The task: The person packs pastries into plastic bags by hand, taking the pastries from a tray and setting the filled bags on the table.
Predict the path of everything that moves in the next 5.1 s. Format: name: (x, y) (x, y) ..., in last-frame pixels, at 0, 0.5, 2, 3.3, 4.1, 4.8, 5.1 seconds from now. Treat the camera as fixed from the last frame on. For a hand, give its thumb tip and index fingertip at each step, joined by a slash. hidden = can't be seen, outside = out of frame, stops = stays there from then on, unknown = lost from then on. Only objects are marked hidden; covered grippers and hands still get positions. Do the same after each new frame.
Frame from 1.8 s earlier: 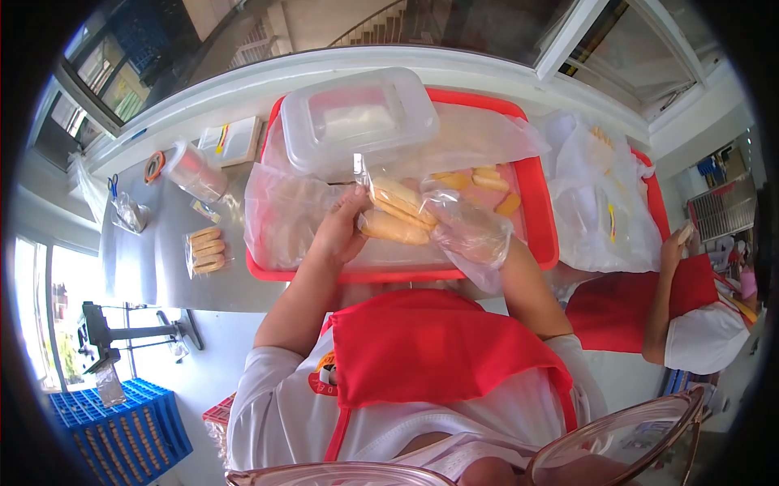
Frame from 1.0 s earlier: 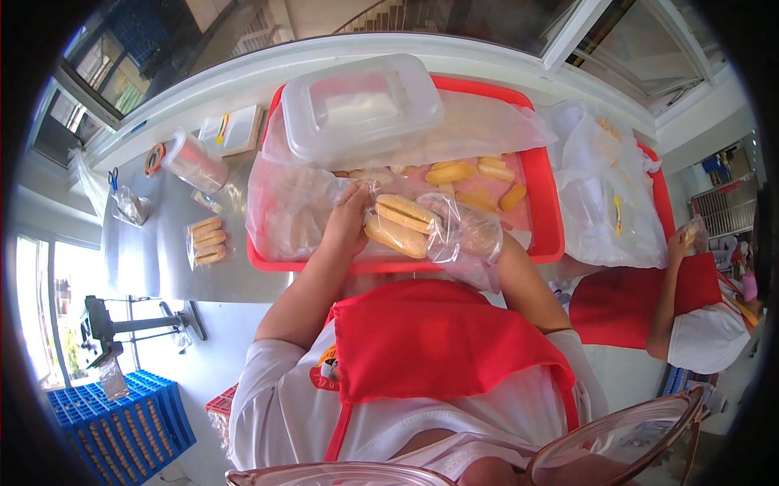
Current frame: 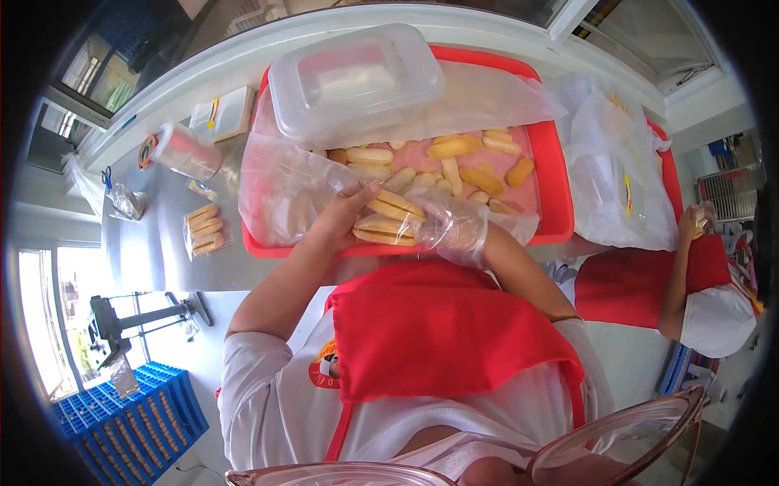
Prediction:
clear plastic bag of pastries: (389, 219) (387, 218) (368, 201) (378, 191) (381, 197) (383, 215) (398, 221)
left hand: (370, 181)/(384, 187) (358, 181)/(373, 183) (327, 172)/(338, 171) (316, 171)/(328, 168) (333, 170)/(348, 165) (318, 194)/(335, 182) (334, 195)/(356, 186)
right hand: (419, 239)/(409, 196) (462, 230)/(437, 199) (483, 188)/(476, 165) (455, 216)/(450, 191) (449, 209)/(451, 183) (461, 205)/(460, 185) (459, 211)/(458, 188)

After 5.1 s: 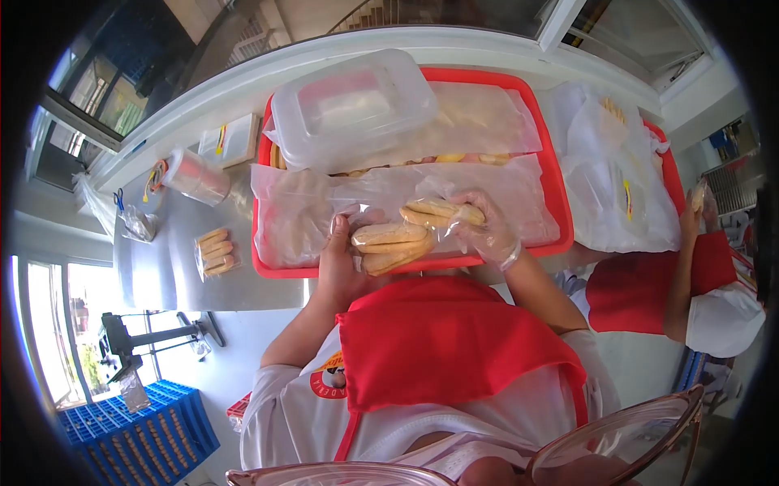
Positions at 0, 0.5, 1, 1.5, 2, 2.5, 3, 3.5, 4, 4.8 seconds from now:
clear plastic bag of pastries: (397, 241) (400, 242) (403, 249) (401, 241) (443, 241) (446, 252) (434, 250) (425, 255) (428, 260) (414, 258)
golden finger pastry sandwich: (442, 215) (444, 214) (446, 213) (432, 200) (434, 197) (431, 219) (419, 226) (410, 239) stops
left hand: (336, 219)/(357, 209) (356, 229)/(360, 206) (344, 222)/(361, 205) (307, 236)/(353, 193) (426, 226)/(412, 190) (413, 215)/(419, 210) (407, 187)/(420, 187) (404, 188)/(418, 189) (424, 264)/(417, 222) (386, 281)/(382, 233)
right hand: (455, 228)/(453, 207) (454, 229)/(458, 207) (460, 226)/(458, 199) (446, 207)/(450, 188) (436, 184)/(431, 169) (430, 208)/(427, 182) (421, 211)/(419, 195) (430, 211)/(420, 200) (431, 230)/(420, 222) (439, 261)/(450, 253)

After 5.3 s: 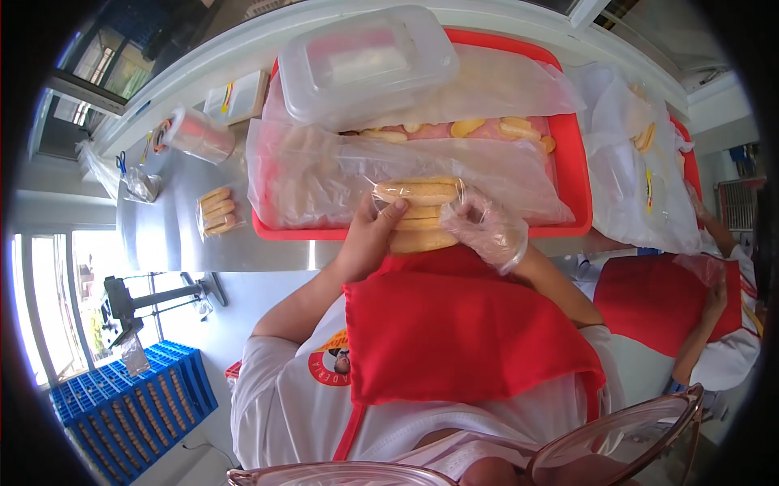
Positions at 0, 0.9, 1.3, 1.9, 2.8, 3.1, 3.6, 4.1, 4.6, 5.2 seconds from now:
clear plastic bag of pastries: (417, 214) (412, 211) (413, 217) (423, 223) (419, 219) (418, 214) (419, 215) (413, 214) (400, 206) (395, 213)
golden finger pastry sandwich: (415, 192) (411, 188) (410, 194) (422, 198) (418, 198) (414, 191) (418, 192) (410, 191) (397, 178) (393, 186)
left hand: (399, 198)/(402, 184) (407, 200)/(398, 177) (391, 202)/(397, 178) (398, 197)/(410, 187) (403, 205)/(403, 185) (403, 202)/(400, 179) (390, 189)/(391, 172) (400, 199)/(390, 170) (377, 182)/(387, 172) (374, 192)/(377, 173)
right hand: (446, 225)/(458, 223) (479, 203)/(469, 191) (459, 214)/(454, 189) (461, 211)/(457, 188) (454, 222)/(460, 218) (452, 220)/(460, 215) (448, 219)/(463, 213) (451, 221)/(457, 211) (448, 218)/(452, 216) (458, 254)/(454, 248)

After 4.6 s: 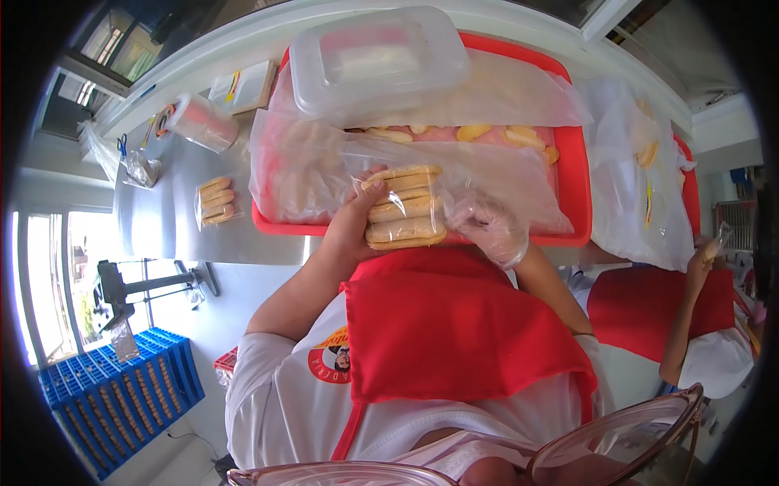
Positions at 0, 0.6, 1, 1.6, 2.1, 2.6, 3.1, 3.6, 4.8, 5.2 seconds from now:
clear plastic bag of pastries: (405, 208) (402, 213) (387, 221) (210, 203) (213, 199) (205, 200) stops
golden finger pastry sandwich: (403, 179) (399, 186) (379, 192) (199, 192) hidden hidden hidden hidden hidden hidden
left hand: (383, 182)/(393, 172) (379, 191)/(383, 173) (349, 200)/(357, 179) (185, 195)/(188, 187) (223, 181)/(201, 172) (241, 112)/(238, 107) (324, 100)/(332, 52) (164, 373)/(143, 425) (202, 104)/(188, 94) (194, 92)/(189, 100)
right hand: (451, 223)/(455, 221) (459, 259)/(456, 253) (459, 254)/(457, 243) (525, 181)/(526, 164) (519, 173)/(523, 161) (510, 174)/(509, 165) (505, 179)/(503, 172) (507, 174)/(506, 173) (505, 178)/(505, 174) (503, 182)/(502, 175)

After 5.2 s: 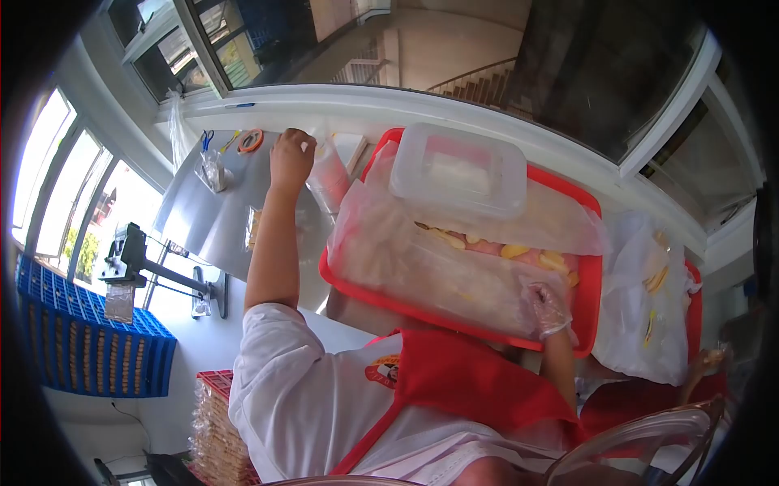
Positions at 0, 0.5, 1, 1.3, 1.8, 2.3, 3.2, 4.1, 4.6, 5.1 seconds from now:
clear plastic bag: (314, 143) (465, 287) (457, 284) (474, 265) (523, 268) (523, 278) (548, 277) (557, 255) (556, 278) (549, 281)
left hand: (314, 139)/(306, 143) (469, 274)/(471, 282) (427, 246)/(417, 248) (402, 237)/(403, 228) (424, 281)/(432, 279) (410, 270)/(417, 263) (366, 256)/(365, 263) (368, 253)/(389, 235) (369, 256)/(383, 250) (367, 247)/(374, 239)
right hand: (529, 295)/(529, 290) (456, 296)/(468, 278) (496, 276)/(498, 279) (509, 262)/(518, 255) (560, 266)/(566, 256) (551, 278)/(561, 266) (552, 278)/(559, 269) (489, 269)/(496, 257) (572, 312)/(573, 303) (558, 306)/(557, 298)

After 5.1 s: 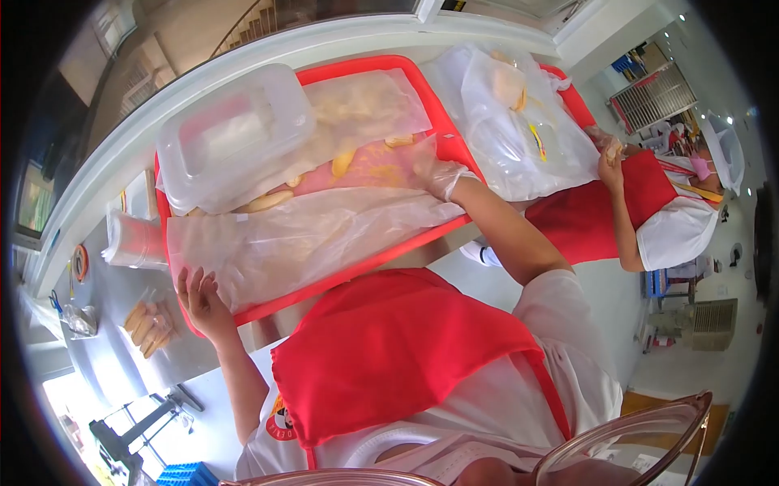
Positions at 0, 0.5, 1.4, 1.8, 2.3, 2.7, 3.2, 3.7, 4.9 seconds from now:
clear plastic bag: (399, 164) (396, 167) (381, 180) (360, 196) (346, 198) (337, 201) (276, 234) (216, 284) (230, 266)
golden finger pastry sandwich: hidden (400, 182) (364, 193) (366, 206) (332, 192) (321, 184) (278, 238) (205, 280) (211, 266)
left hand: (203, 282)/(202, 270) (188, 302)/(184, 289) (321, 204)/(336, 178) (343, 232)/(360, 190) (349, 236)/(360, 185) (363, 244)/(347, 210) (268, 223)/(276, 198) (179, 282)/(183, 252) (186, 267)/(188, 247)
right hand: (426, 181)/(420, 174) (405, 189)/(401, 184) (378, 221)/(367, 181) (362, 229)/(351, 204) (350, 231)/(331, 194) (346, 193)/(327, 175) (306, 256)/(289, 229) (337, 174)/(326, 169) (267, 229)/(237, 208)

